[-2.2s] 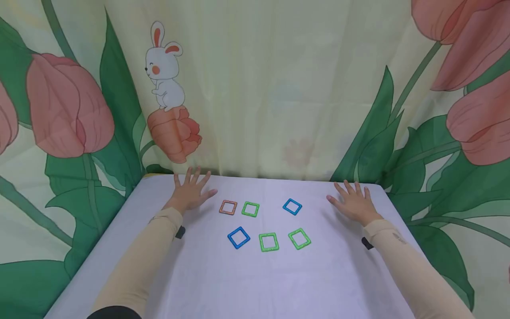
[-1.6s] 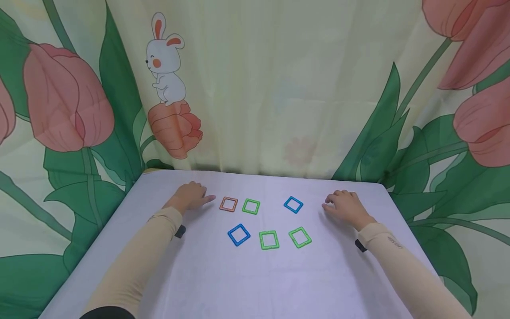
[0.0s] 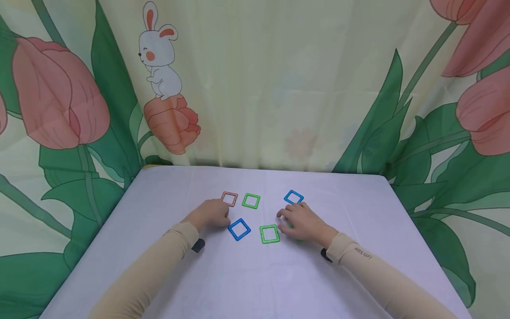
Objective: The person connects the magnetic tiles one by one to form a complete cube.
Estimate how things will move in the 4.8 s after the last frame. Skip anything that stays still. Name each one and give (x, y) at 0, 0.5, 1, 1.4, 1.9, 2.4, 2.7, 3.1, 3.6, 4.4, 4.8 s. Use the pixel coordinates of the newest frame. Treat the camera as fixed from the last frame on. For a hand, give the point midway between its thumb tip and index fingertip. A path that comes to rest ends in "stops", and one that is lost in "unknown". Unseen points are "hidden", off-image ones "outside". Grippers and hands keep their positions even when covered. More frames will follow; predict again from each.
blue square magnetic tile: (239, 229) (239, 229) (241, 230) (242, 231) (246, 229) (247, 229) (250, 230) (251, 231) (255, 231) stops
left hand: (226, 223) (235, 224) (238, 227) (239, 228) (243, 226) (245, 227) (248, 229) (252, 229) (256, 230) stops
right hand: (281, 224) (274, 234) (272, 237) stops

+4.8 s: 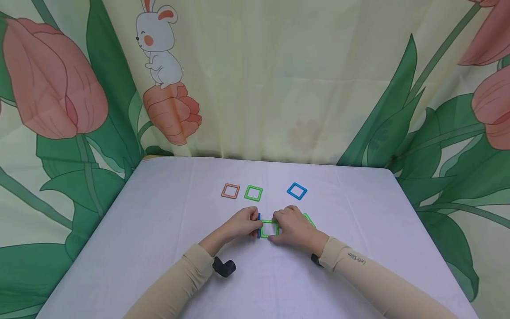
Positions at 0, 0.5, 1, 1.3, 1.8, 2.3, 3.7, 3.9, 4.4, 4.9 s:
green square magnetic tile: (305, 222) (305, 222) (305, 222) (305, 222) (305, 222) (305, 220) (284, 207) (280, 208) (274, 210) (271, 213)
right hand: (274, 233) (273, 232) (284, 218) (301, 222) (304, 226) (307, 224) (284, 206) (280, 207) (274, 209) (272, 212)

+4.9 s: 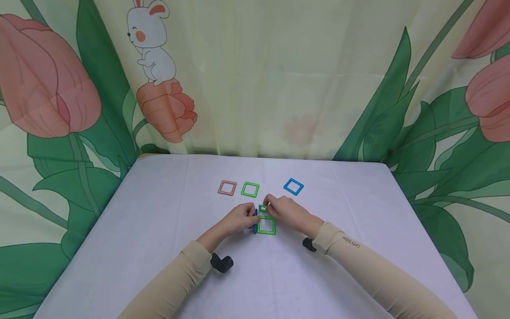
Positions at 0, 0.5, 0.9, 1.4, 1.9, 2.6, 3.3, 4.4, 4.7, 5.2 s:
blue square magnetic tile: (256, 222) (255, 222) (255, 222) (255, 223) (255, 223) (255, 223) (265, 224) (266, 221) (265, 224) (265, 237)
green square magnetic tile: (267, 225) (267, 225) (267, 225) (267, 225) (267, 225) (267, 225) (270, 220) (264, 215) (264, 217) (264, 228)
green square magnetic tile: (268, 209) (265, 213) (265, 213) (265, 213) (265, 213) (266, 213) (265, 210) (254, 213) (254, 214) (254, 226)
left hand: (258, 219) (257, 218) (259, 218) (260, 215) (260, 210) (263, 210) (263, 214) (261, 220) (261, 224) (261, 236)
right hand: (268, 208) (266, 212) (267, 211) (266, 211) (267, 211) (266, 210) (272, 203) (292, 195) (295, 196) (300, 197)

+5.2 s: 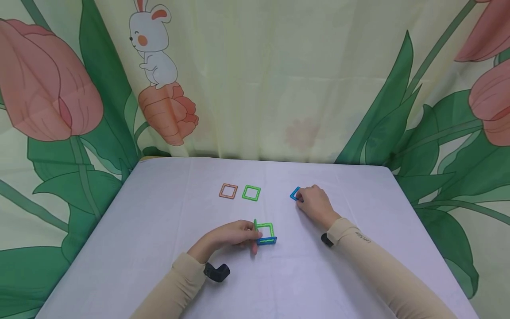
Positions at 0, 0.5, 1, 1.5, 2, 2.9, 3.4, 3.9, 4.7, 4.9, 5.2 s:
green square magnetic tile: (255, 229) (256, 230) (256, 229) (257, 230) (256, 230) (256, 229) (256, 229) (256, 231) (256, 233) (255, 234) (257, 240)
blue square magnetic tile: (299, 194) (296, 194) (286, 198) (278, 203) (270, 210) (264, 221) (264, 222) (264, 220) (261, 220) (259, 220) (257, 223)
left hand: (262, 240) (262, 240) (262, 240) (263, 241) (262, 240) (262, 239) (264, 238) (258, 222) (258, 221) (255, 224) (254, 228)
right hand: (301, 200) (300, 197) (288, 197) (282, 202) (273, 208) (266, 218) (266, 218) (266, 218) (271, 210) stops

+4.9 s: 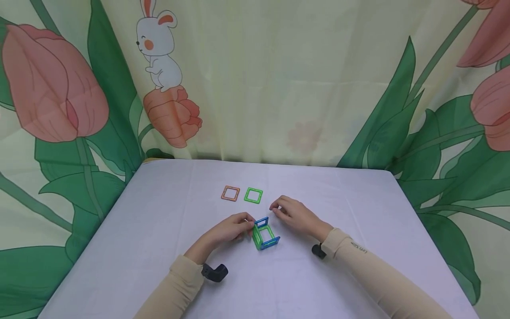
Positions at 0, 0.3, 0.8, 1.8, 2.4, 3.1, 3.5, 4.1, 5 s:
green square magnetic tile: (266, 235) (266, 238) (264, 240) (260, 244) stops
green square magnetic tile: (257, 237) (259, 242) (262, 247) stops
blue square magnetic tile: (261, 222) (259, 225) (254, 233) (251, 238) stops
green square magnetic tile: (253, 196) (253, 196) (253, 196) (253, 196) (258, 199) (258, 198) (259, 197) (259, 209) (259, 229)
left hand: (258, 226) (256, 231) (255, 244) (255, 248) stops
right hand: (274, 211) (275, 209) (272, 209) (259, 205) (264, 207) (265, 200) (265, 199) (266, 212) (266, 226)

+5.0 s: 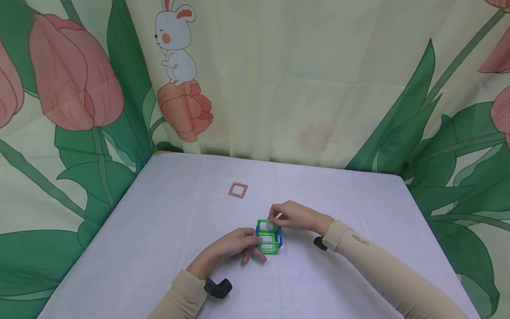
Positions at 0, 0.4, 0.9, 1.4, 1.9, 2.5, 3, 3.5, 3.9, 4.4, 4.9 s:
orange square magnetic tile: (238, 190) (238, 190) (238, 190) (238, 190) (238, 190) (238, 190) (239, 190) (238, 192) (235, 193) (236, 196) (248, 205)
left hand: (264, 244) (264, 245) (263, 244) (264, 244) (263, 245) (244, 218) (234, 199) (238, 198) (237, 200) (237, 202) (250, 210)
right hand: (274, 224) (274, 227) (274, 228) (274, 224) (282, 231) stops

